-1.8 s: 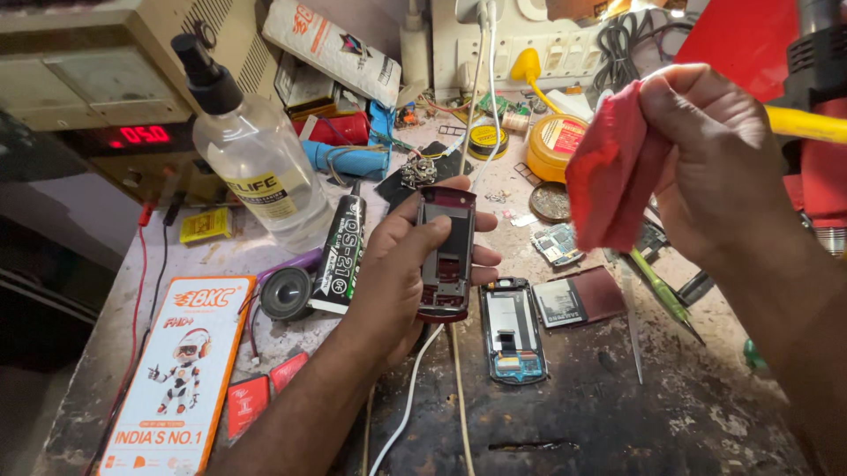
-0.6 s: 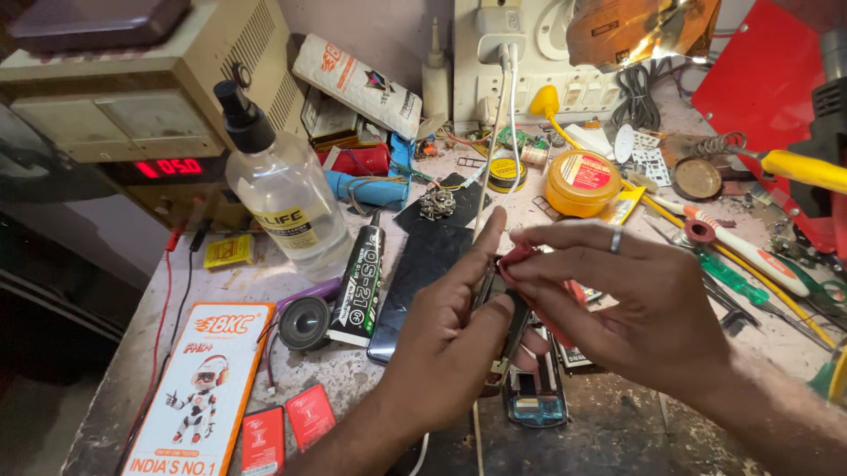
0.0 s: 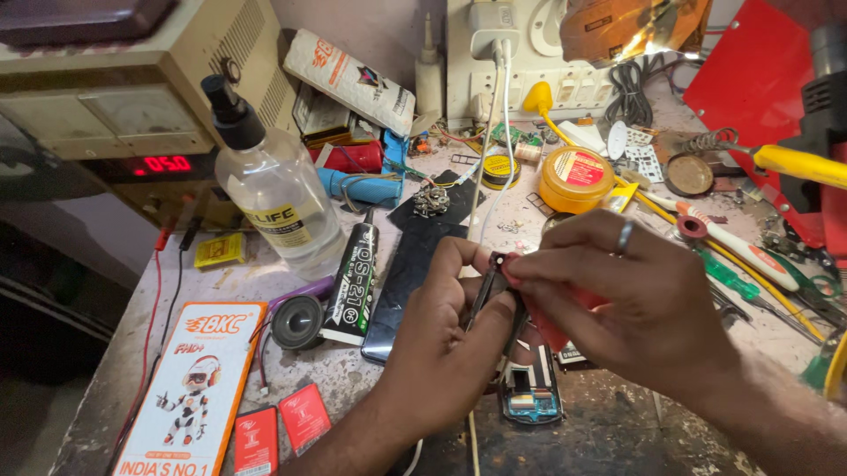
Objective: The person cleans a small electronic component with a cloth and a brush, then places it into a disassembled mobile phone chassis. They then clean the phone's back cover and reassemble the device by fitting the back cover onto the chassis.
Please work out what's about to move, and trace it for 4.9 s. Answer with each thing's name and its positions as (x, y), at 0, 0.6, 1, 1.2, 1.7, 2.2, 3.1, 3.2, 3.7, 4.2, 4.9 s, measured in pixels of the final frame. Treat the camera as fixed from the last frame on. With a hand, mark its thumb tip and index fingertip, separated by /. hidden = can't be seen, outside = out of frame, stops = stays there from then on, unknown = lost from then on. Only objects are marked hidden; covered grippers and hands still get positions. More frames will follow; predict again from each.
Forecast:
red cleaning cloth: (549, 304) (531, 312) (516, 297) (525, 307) (546, 325) (558, 338) (567, 351) (570, 353) (565, 351) stops
maroon phone back housing: (496, 311) (475, 322) (463, 309) (469, 312) (492, 315) (504, 324) (506, 316) stops
long metal tweezers: (656, 407) (656, 407) (656, 407) (656, 407) (653, 356) (649, 308) (632, 348) (637, 343) (651, 326) (641, 331) (631, 346)
left hand: (513, 291)/(501, 268) (487, 269)/(483, 270) (466, 254)/(471, 248) (476, 257)/(485, 255) (516, 280)/(503, 266) (524, 296)/(516, 276) (539, 308)/(507, 278) (544, 309)/(508, 276) (533, 303)/(504, 280) (531, 306)/(498, 259) (535, 305)/(496, 253)
right hand: (533, 289)/(516, 254) (642, 183)/(639, 170) (655, 286)/(677, 274) (650, 346)/(667, 322) (682, 343)/(669, 289) (593, 302)/(598, 284) (588, 330)/(582, 316) (594, 328)/(590, 315) (612, 318)/(622, 303) (606, 321)/(606, 304) (590, 329)/(587, 314)

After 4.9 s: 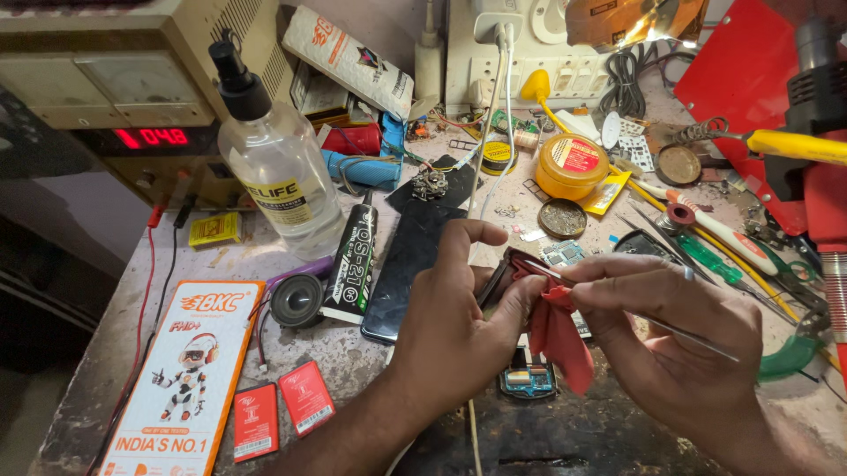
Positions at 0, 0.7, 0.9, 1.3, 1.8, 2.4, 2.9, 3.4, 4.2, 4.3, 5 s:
red cleaning cloth: (557, 327) (558, 329) (560, 327) (558, 330) (558, 329) (561, 323) (557, 319) (555, 310) (545, 305) stops
long metal tweezers: (635, 312) (641, 328) (643, 325) (645, 325) (659, 316) (636, 325) (638, 314) (665, 327) (688, 312) (684, 319) (678, 317)
left hand: (535, 284)/(497, 233) (542, 291)/(499, 238) (545, 285)/(504, 231) (545, 288)/(504, 234) (546, 292)/(505, 240) (530, 292)/(501, 242) (527, 282)/(503, 228) (535, 288)/(495, 239) (530, 280)/(523, 259) stops
right hand: (587, 306)/(585, 291) (587, 310)/(597, 297) (585, 303)/(588, 288) (590, 311)/(598, 296) (599, 308)/(610, 291) (587, 299)/(584, 287) (586, 305)/(588, 293) (602, 312)/(612, 303) (630, 301)/(645, 285) (621, 302)/(635, 286) (616, 301)/(627, 288)

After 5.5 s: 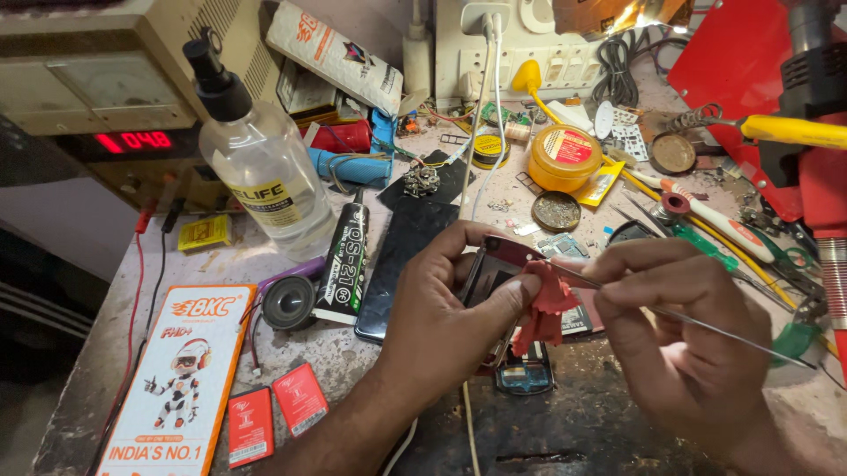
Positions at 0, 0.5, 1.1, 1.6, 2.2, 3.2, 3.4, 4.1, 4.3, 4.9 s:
red cleaning cloth: (545, 303) (537, 300) (542, 305) (552, 331) (663, 225) (679, 239) stops
maroon phone back housing: (498, 286) (495, 284) (503, 289) (512, 291) hidden (511, 259) (518, 261) (558, 266) (591, 232) (574, 254)
black phone chassis with blue circuit board: (521, 364) (521, 364) (521, 364) (521, 364) (521, 364) (521, 364) (521, 364) (521, 364) (521, 364) (531, 341)
long metal tweezers: (678, 315) (682, 321) (666, 328) (624, 287) (663, 182) hidden hidden hidden hidden hidden
left hand: (525, 285)/(512, 258) (525, 279)/(515, 249) (543, 293)/(522, 254) (554, 303)/(529, 254) (557, 313)/(588, 257) (479, 237)/(481, 197) (473, 228)/(483, 212) (506, 279)/(498, 206) (539, 366)/(491, 230) (518, 413)/(503, 282)
right hand: (609, 300)/(627, 283) (612, 305)/(635, 287) (606, 307)/(628, 297) (586, 313)/(566, 279) (647, 217)/(670, 165) (562, 295)/(535, 274) (569, 281)/(541, 264) (595, 299)/(570, 265) (628, 259)/(590, 210) (618, 274)/(565, 225)

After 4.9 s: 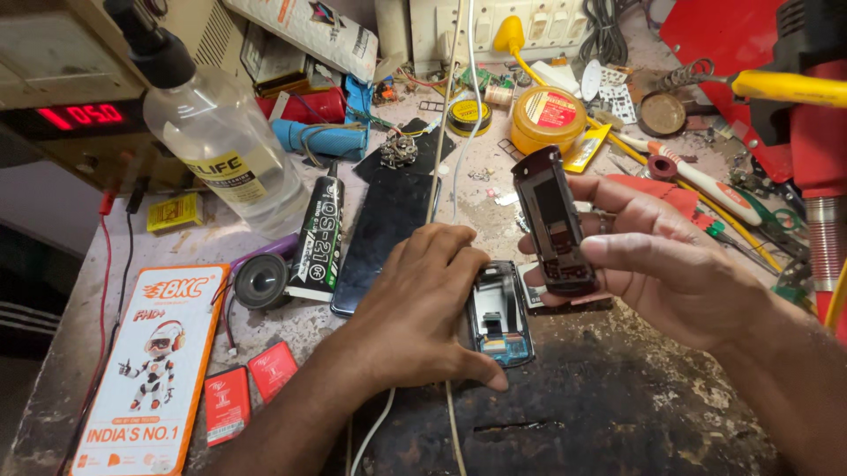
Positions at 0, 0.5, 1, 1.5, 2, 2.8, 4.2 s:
maroon phone back housing: (553, 222) (564, 215) (568, 222) (573, 215) (580, 217) (593, 239) (602, 215)
black phone chassis with blue circuit board: (500, 313) (499, 300) (498, 301) (499, 279) (497, 237) (550, 310) (519, 293)
left hand: (498, 384)/(483, 254) (501, 375)/(476, 207) (497, 375)/(477, 200) (511, 346)/(466, 186) (480, 231)/(435, 151) (531, 291)/(540, 234) (505, 255)/(514, 236)
right hand: (596, 241)/(545, 193) (609, 236)/(556, 190) (558, 272)/(542, 212) (538, 249)/(537, 229) (560, 251)/(552, 229) (560, 274)/(555, 218) (551, 270)/(548, 215)

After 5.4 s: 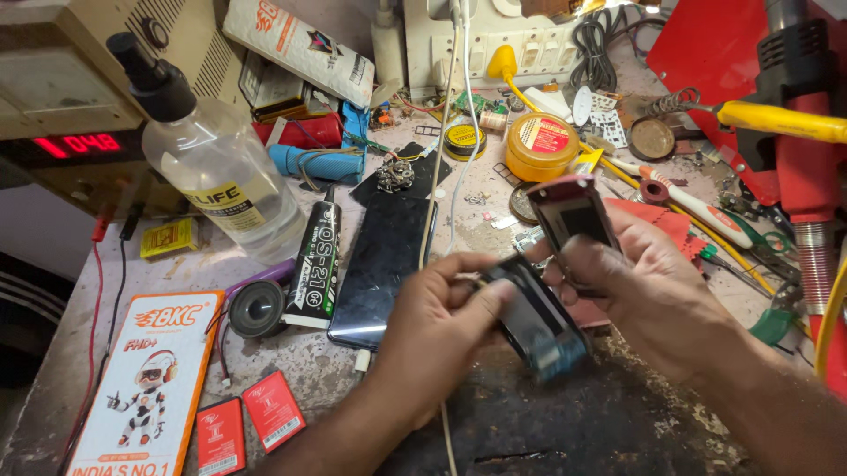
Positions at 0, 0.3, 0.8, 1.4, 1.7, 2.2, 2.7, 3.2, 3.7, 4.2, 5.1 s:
maroon phone back housing: (577, 231) (588, 213) (596, 212) (597, 244) (593, 270) (577, 281) (558, 282) (558, 245) (543, 257) (594, 217) (559, 253)
black phone chassis with blue circuit board: (533, 317) (501, 280) (507, 257) (500, 275) (508, 290) (477, 294) (471, 294) (461, 288) (440, 277) (489, 262) (504, 344)
left hand: (509, 289)/(511, 267) (471, 274)/(455, 231) (511, 298)/(460, 193) (514, 296)/(504, 234) (512, 291)/(522, 244) (491, 313)/(501, 255) (493, 298)/(505, 264) (479, 296)/(488, 253) (433, 242)/(471, 234) (486, 263)/(498, 245) (514, 358)/(524, 335)
right hand: (574, 248)/(544, 238) (643, 200)/(569, 195) (572, 273)/(569, 211) (553, 303)/(557, 230) (551, 311)/(563, 221) (540, 322)/(550, 229) (527, 323)/(543, 221) (562, 282)/(532, 237) (515, 311)/(510, 256) (548, 277)/(567, 218) (555, 325)/(534, 223)

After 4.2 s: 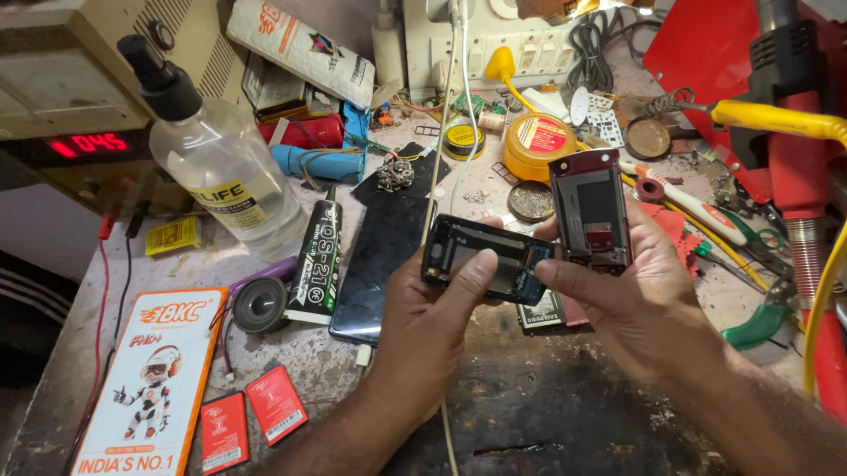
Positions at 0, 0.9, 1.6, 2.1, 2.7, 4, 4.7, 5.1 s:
maroon phone back housing: (590, 214) (557, 250) (568, 235) (580, 199) (553, 207) (532, 236) (534, 288) (538, 300)
black phone chassis with blue circuit board: (487, 259) (502, 339) (501, 326) (489, 314) (504, 329) (509, 323) (502, 352) (500, 357)
left hand: (484, 260)/(496, 242) (512, 353)/(522, 330) (520, 324)/(519, 316) (509, 295)/(508, 294) (524, 318)/(524, 314) (526, 302)/(529, 293) (531, 298)/(541, 291) (529, 308)/(539, 281)
right hand: (546, 273)/(563, 216) (552, 321)/(532, 220) (591, 236)/(546, 218) (607, 214)/(559, 168) (576, 243)/(548, 209) (565, 269)/(539, 228) (581, 285)/(553, 193) (590, 288)/(564, 195)

